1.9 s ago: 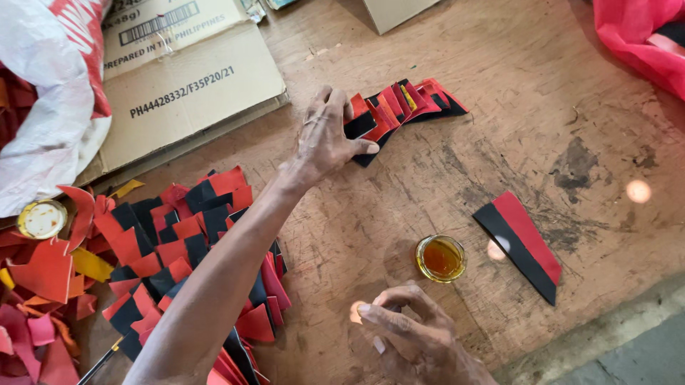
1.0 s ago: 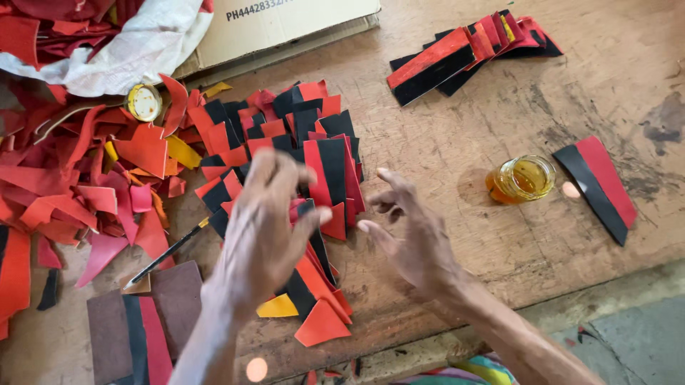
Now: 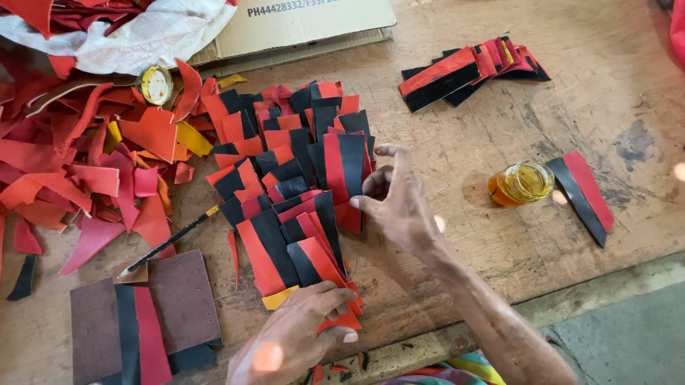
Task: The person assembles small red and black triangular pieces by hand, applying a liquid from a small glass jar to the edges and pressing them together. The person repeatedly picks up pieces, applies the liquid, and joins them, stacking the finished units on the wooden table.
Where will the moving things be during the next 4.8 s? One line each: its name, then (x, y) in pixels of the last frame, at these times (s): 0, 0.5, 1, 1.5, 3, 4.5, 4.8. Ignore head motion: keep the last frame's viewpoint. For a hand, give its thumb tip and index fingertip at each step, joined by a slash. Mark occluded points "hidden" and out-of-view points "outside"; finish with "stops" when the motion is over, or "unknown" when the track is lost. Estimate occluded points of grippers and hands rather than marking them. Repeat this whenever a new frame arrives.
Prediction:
tapered red and black leather strip: (346, 166) (402, 228) (421, 242) (431, 266) (391, 291) stops
small orange-red triangular leather piece: (349, 216) (452, 257) (451, 254) (500, 237) (439, 205) (449, 196) (453, 204)
left hand: (352, 339)/(355, 294) (359, 356)/(360, 316) (404, 250)/(430, 207) (457, 252)/(442, 244) (442, 204)/(434, 194) (452, 200)/(448, 182) (460, 205)/(456, 185)
right hand: (356, 200)/(382, 152) (439, 240)/(412, 192) (463, 261)/(456, 212) (523, 231)/(540, 194) (554, 229)/(556, 195) (475, 251)/(485, 209) (472, 232)/(492, 185)

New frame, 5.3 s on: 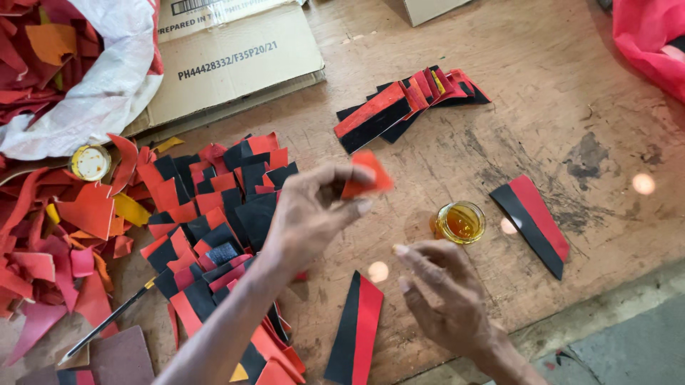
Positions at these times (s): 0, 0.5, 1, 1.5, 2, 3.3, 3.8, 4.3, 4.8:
tapered red and black leather strip: (355, 329) (355, 329) (355, 329) (357, 334) (375, 309) (370, 283) (342, 260) (337, 124) (346, 113)
small orange-red triangular leather piece: (367, 175) (388, 103) stops
left hand: (363, 211)/(364, 187) (384, 111)/(387, 97) (391, 139)/(385, 118) (370, 329)/(343, 288) (376, 295)/(373, 288) (363, 281)/(365, 255) (348, 249)/(341, 234) (398, 140)/(379, 111) (391, 131)/(384, 99)
right hand: (402, 281)/(399, 250) (397, 276)/(395, 242) (440, 291)/(449, 241) (461, 276)/(458, 229) (485, 283)/(480, 248) (390, 353)/(389, 312) (389, 298)/(388, 255) (384, 286)/(385, 251) (387, 284)/(387, 247)

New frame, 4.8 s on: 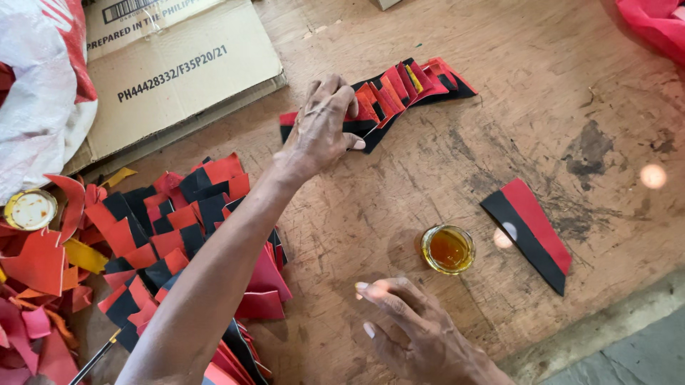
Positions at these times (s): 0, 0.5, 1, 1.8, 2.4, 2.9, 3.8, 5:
tapered red and black leather strip: (316, 126) (298, 155) stops
wide crimson and black leather panel: (235, 263) (235, 263) (235, 263) (262, 255) outside (333, 375) outside outside
small crimson leather piece: (260, 305) (260, 305) (260, 305) (286, 300) outside (386, 334) (367, 340) (348, 344)
left hand: (364, 147)/(352, 113) (264, 296)/(251, 260) outside outside outside/(314, 369) outside/(303, 360) (353, 342)/(359, 309) (341, 351)/(347, 303)
right hand: (367, 329)/(362, 292) (347, 327)/(359, 266) (255, 317)/(275, 248) (294, 307)/(305, 238) (348, 382)/(324, 302) (411, 341)/(426, 297) (379, 347)/(386, 295) outside/(386, 337)

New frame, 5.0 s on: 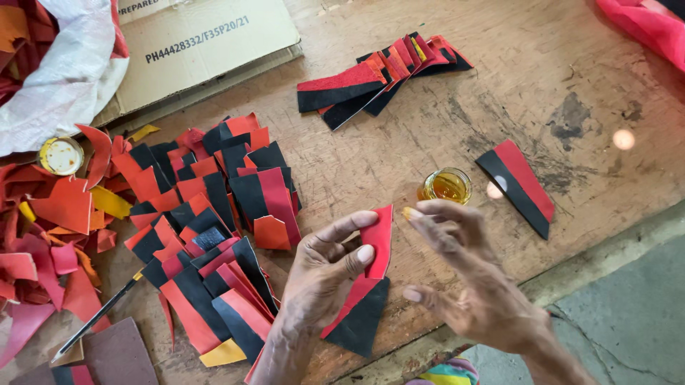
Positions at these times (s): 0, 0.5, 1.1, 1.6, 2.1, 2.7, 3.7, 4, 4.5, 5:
wide crimson and black leather panel: (359, 313) (359, 313) (359, 313) (359, 313) (359, 313) (359, 313) (368, 290) (363, 290) (348, 291) (335, 275)
small crimson leather piece: (376, 242) (370, 244) (352, 225) (360, 258) (344, 115) (360, 79) stops
left hand: (369, 251)/(371, 217) (362, 252)/(365, 217) (348, 250)/(344, 203) (358, 277)/(347, 221) (344, 144)/(345, 126) (362, 89)/(354, 69) (369, 275)/(365, 253) (365, 273)/(373, 259) (354, 270)/(352, 240) (338, 253)/(336, 223)
right hand: (406, 299)/(415, 217) (393, 290)/(391, 238) (369, 293)/(359, 249) (392, 226)/(405, 173) (380, 246)/(376, 218) (385, 242)/(386, 209) (446, 220)/(465, 195) (433, 311)/(444, 250) (380, 331)/(369, 262) (378, 339)/(372, 293)

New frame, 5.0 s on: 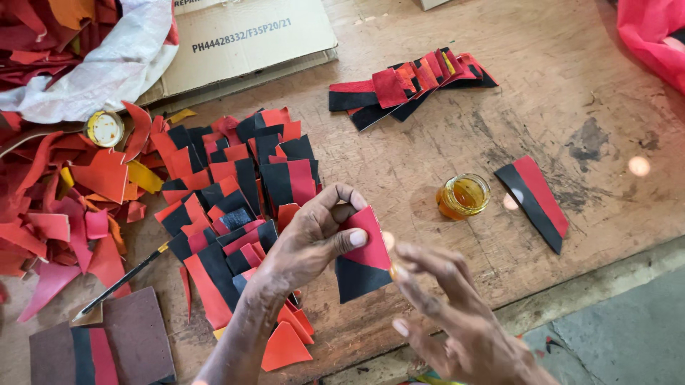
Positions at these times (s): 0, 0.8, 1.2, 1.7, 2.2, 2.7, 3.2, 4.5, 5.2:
wide crimson and black leather panel: (362, 256) (356, 247) (374, 271) (339, 203) (364, 98) (381, 89) (366, 98) stops
crimson and black leather strip: (289, 185) (289, 185) (289, 185) (289, 185) (289, 185) (289, 185) hidden (284, 205) (352, 261)
small orange leather piece: (287, 216) (287, 216) (287, 216) (287, 216) (287, 216) (287, 216) (287, 216) (298, 234) (380, 279)
left hand: (365, 236)/(364, 211) (352, 225)/(346, 205) (380, 249)/(387, 228) (327, 184)/(344, 172) (374, 131)/(366, 102) (389, 119)/(377, 80) (348, 157)/(335, 95) (294, 320)/(276, 293) (356, 295)/(308, 235)
right hand: (395, 325)/(397, 274) (406, 262)/(425, 201) (391, 299)/(388, 209) (415, 302)/(411, 256) (392, 266)/(386, 230) (393, 262)/(387, 225) (379, 259)/(391, 204) (304, 227)/(293, 153) (374, 269)/(351, 214)

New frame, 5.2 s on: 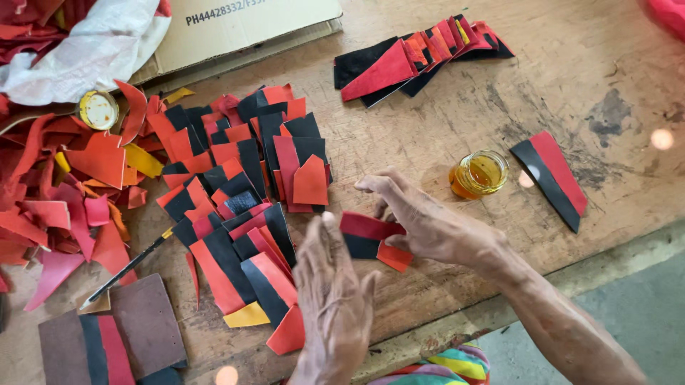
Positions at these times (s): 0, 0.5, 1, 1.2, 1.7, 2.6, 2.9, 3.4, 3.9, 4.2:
crimson and black leather strip: (369, 235) (375, 234) (403, 229) stops
small orange leather piece: (394, 256) (405, 249) (395, 237) (402, 232) (400, 230) (394, 214) (403, 234) (386, 198) (408, 65) (405, 47)
left hand: (370, 271)/(322, 211) (393, 265)/(400, 231) (396, 243)/(385, 232) (395, 234)/(388, 223) (395, 230)/(396, 211) (388, 217)/(390, 197) (395, 234)/(392, 203) (381, 179)/(383, 183) (400, 77)/(404, 68) (399, 56)/(404, 50)
right hand: (387, 245)/(364, 190) (507, 223)/(498, 173) (504, 215)/(500, 179) (511, 216)/(520, 182) (421, 284)/(431, 216) (417, 287)/(412, 265) (424, 239)/(431, 189) (422, 241)/(428, 203) (425, 235)/(428, 202) (427, 232)/(425, 195)

